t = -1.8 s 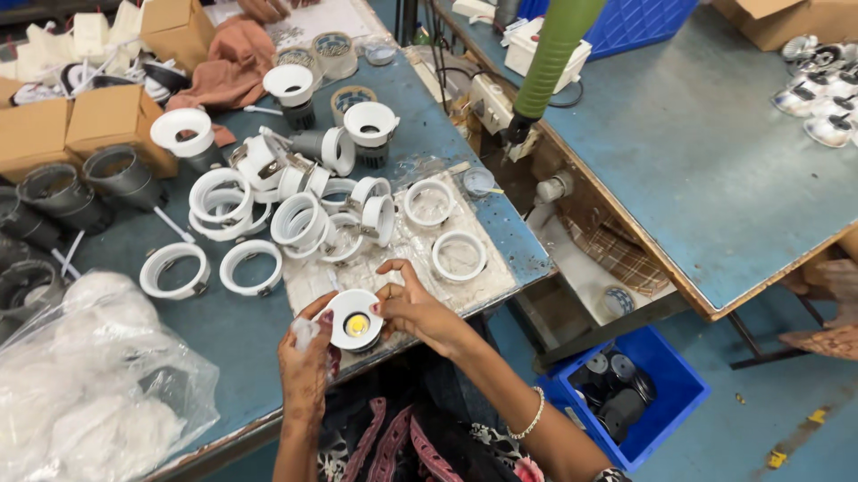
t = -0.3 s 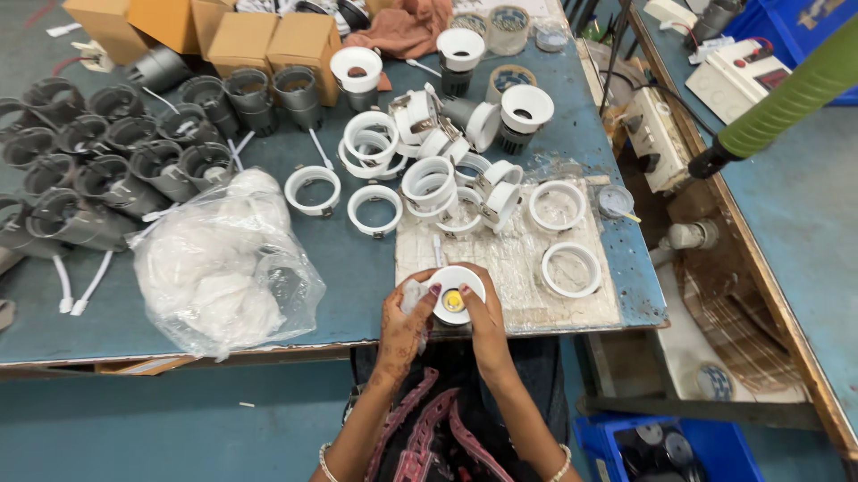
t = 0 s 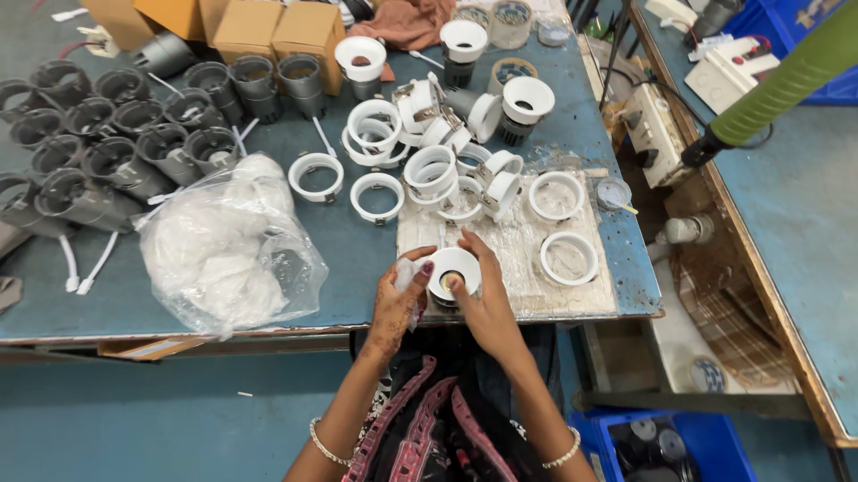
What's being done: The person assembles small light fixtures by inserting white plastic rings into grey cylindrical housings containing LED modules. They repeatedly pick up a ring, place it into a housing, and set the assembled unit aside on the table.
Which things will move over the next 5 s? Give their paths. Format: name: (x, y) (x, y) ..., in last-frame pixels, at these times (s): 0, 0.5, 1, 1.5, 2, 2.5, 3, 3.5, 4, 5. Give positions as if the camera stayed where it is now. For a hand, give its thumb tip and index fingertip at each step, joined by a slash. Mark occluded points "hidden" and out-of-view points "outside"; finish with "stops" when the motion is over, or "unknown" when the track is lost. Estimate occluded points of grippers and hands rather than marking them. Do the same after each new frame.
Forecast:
grey light fixture with white reflector: (452, 277) (635, 315) (719, 340) (699, 323) (604, 318) (516, 297) (487, 282) (480, 275) (476, 277) (488, 280)
white plastic ring: (567, 258) (567, 258) (586, 279) (587, 292) (537, 316) (499, 302) (484, 308) (481, 305) (474, 307) (487, 303)
crumpled plastic wrap: (405, 276) (445, 262) (549, 289) (562, 302) (512, 335) (486, 332) (454, 318) (436, 325) (431, 302) (440, 283)
left hand: (430, 267)/(435, 257) (469, 256)/(467, 241) (584, 306)/(560, 275) (588, 323)/(567, 296) (536, 342)/(510, 295) (524, 334)/(472, 286) (465, 308)/(452, 267) (436, 315)/(438, 318) (445, 269)/(441, 288) (467, 273)/(460, 272)
right hand: (448, 281)/(467, 234) (677, 303)/(643, 278) (772, 339)/(724, 310) (758, 325)/(722, 308) (644, 301)/(617, 288) (483, 310)/(524, 257) (501, 287)/(501, 267) (502, 268)/(498, 265) (507, 278)/(505, 291) (507, 275)/(515, 279)

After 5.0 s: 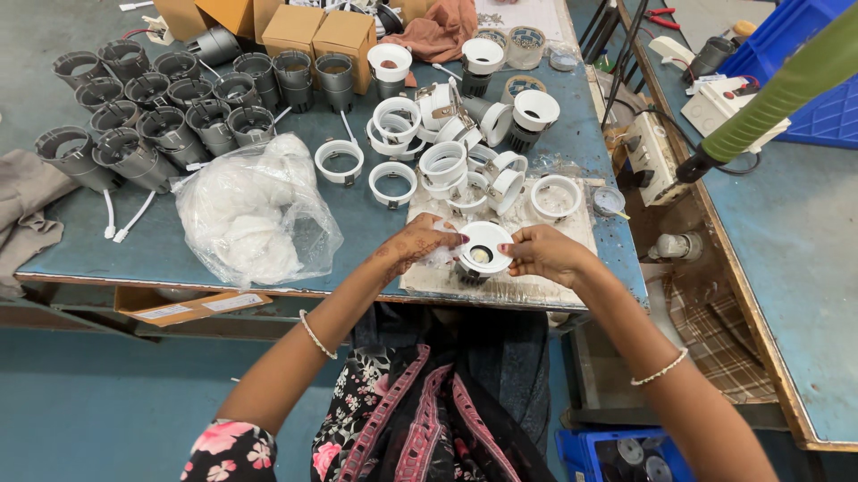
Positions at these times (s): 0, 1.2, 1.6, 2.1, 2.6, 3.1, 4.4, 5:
grey light fixture with white reflector: (483, 252) (481, 242) (497, 167) (449, 57) (285, 77) (281, 99) stops
grey cylindrical LED housing: (335, 82) (335, 82) (335, 82) (335, 82) (335, 82) (335, 82) (371, 18) (432, 248)
grey cylindrical LED housing: (295, 80) (295, 80) (295, 80) (295, 80) (295, 80) (295, 80) outside (401, 217)
grey cylindrical LED housing: (257, 79) (257, 79) (257, 79) (257, 79) (257, 79) (257, 79) hidden (231, 26)
crumpled plastic wrap: (440, 249) (439, 276) (415, 245) (416, 236) (412, 234) (412, 241) hidden hidden
left hand: (464, 240)/(458, 242) (454, 251)/(449, 267) (428, 232)/(418, 245) (427, 221)/(419, 232) (421, 221)/(415, 229) (421, 231)/(413, 235) (235, 57)/(226, 51) (244, 14)/(227, 26)
right hand: (501, 248)/(507, 253) (497, 236)/(504, 260) (518, 160)/(514, 175) (492, 41)/(473, 51) (293, 72)/(295, 92) (287, 56)/(261, 46) outside (425, 217)/(418, 208)

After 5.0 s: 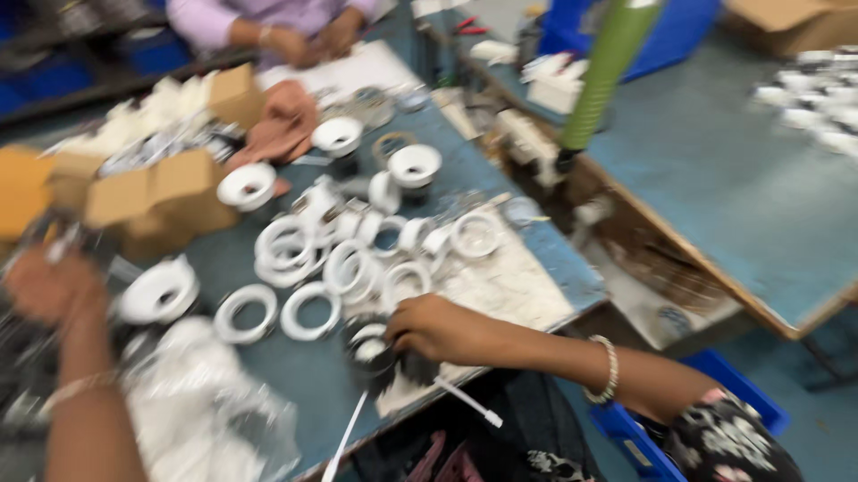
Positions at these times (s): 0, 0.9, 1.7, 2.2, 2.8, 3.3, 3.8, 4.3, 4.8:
grey cylindrical LED housing: (417, 359) (394, 315) (393, 326) stops
grey cylindrical LED housing: (370, 351) (346, 347) stops
grey cylindrical LED housing: (60, 241) (284, 334) (297, 339) stops
white reflector cone: hidden hidden hidden hidden (243, 450) (337, 439) (358, 432) stops
clear plastic bag of white parts: (201, 408) (201, 408) (201, 408) (186, 429) (172, 439) (177, 454) stops
crumpled plastic wrap: hidden (278, 374) outside outside outside outside (347, 480) stops
left hand: (71, 227)/(54, 250) (277, 366)/(275, 352) outside outside outside (299, 464)/(308, 443) (376, 451)/(360, 443) (378, 454)/(371, 437) (378, 458)/(370, 442)
right hand: (401, 348)/(388, 342) (388, 363)/(359, 342) (305, 452)/(292, 440) (263, 472)/(253, 455) (251, 467)/(238, 445) (366, 420)/(349, 412) (389, 423)/(382, 416) (382, 433)/(377, 419) (385, 431)/(380, 424)

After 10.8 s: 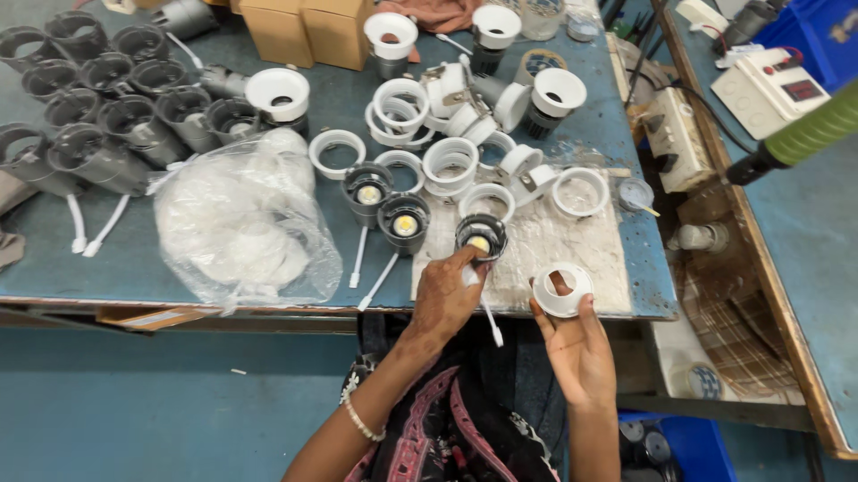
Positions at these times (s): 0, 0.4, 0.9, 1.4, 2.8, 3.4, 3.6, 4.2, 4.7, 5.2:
grey cylindrical LED housing: (480, 241) (490, 267) (488, 266) (488, 268) (496, 283) (500, 279) (500, 280) (510, 285) (497, 285) (497, 284)
white reflector cone: (562, 288) (565, 293) (545, 288) (570, 270) (569, 278) (544, 271) (541, 273) (582, 275) (516, 279) (514, 276)
crumpled plastic wrap: (469, 274) (452, 290) (455, 285) (454, 286) (456, 296) (456, 280) (475, 296) (471, 287) (440, 314) (440, 315)
left hand: (486, 267)/(484, 255) (493, 305)/(458, 228) (492, 305)/(470, 254) (486, 307)/(468, 252) (493, 313)/(479, 253) (492, 310)/(493, 250) (508, 315)/(481, 255) (497, 320)/(501, 256) stops
right hand: (590, 296)/(563, 276) (606, 300)/(580, 288) (584, 305)/(569, 287) (586, 299)/(580, 274) (592, 296)/(589, 288) (550, 286)/(546, 280) (548, 286)/(546, 281) (590, 299)/(595, 287) (532, 314)/(518, 299) (526, 314)/(513, 294)

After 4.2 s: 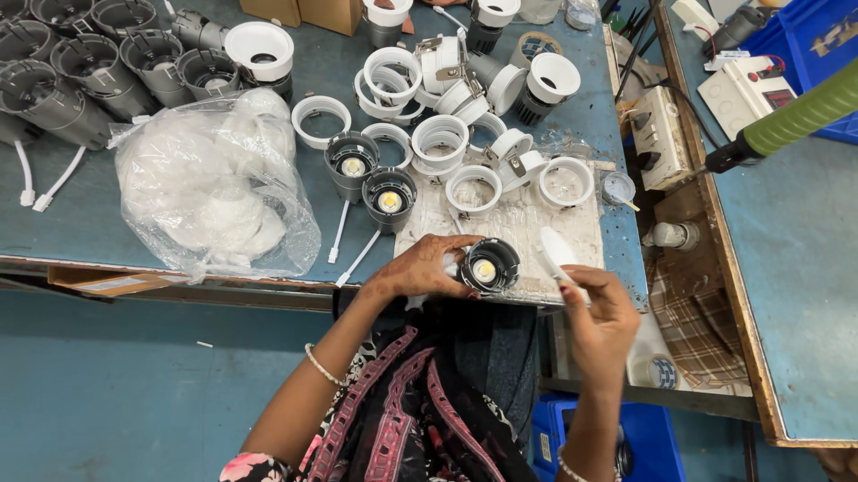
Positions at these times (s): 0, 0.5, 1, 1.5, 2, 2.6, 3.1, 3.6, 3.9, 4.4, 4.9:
grey cylindrical LED housing: (488, 266) (475, 266) (475, 266) (476, 264) (476, 263) (478, 264) (477, 268) (494, 265) (500, 258) (489, 256) (493, 239)
white reflector cone: (559, 260) (494, 260) (492, 257) (493, 255) (493, 255) (496, 257) (496, 259) (516, 240) (523, 232) (500, 249) (501, 233)
crumpled plastic wrap: (449, 266) (416, 292) (416, 294) (414, 294) (414, 293) (415, 291) (430, 297) (453, 286) (461, 275) (465, 230) (466, 217)
left hand: (472, 300)/(481, 238) (467, 299)/(480, 241) (466, 299)/(480, 241) (468, 299)/(480, 241) (467, 296)/(482, 241) (468, 294)/(487, 239) (479, 252)/(490, 239) (492, 229)/(506, 218) (505, 216)/(513, 212) (495, 219)/(483, 227) (494, 210)/(485, 214)
right hand: (565, 284)/(570, 273) (507, 296)/(495, 281) (502, 295)/(490, 275) (503, 292)/(490, 274) (509, 291)/(492, 274) (510, 295)/(494, 280) (513, 295)/(494, 282) (530, 269)/(517, 257) (538, 255)/(527, 250) (527, 228)/(501, 215) (523, 210)/(505, 197)

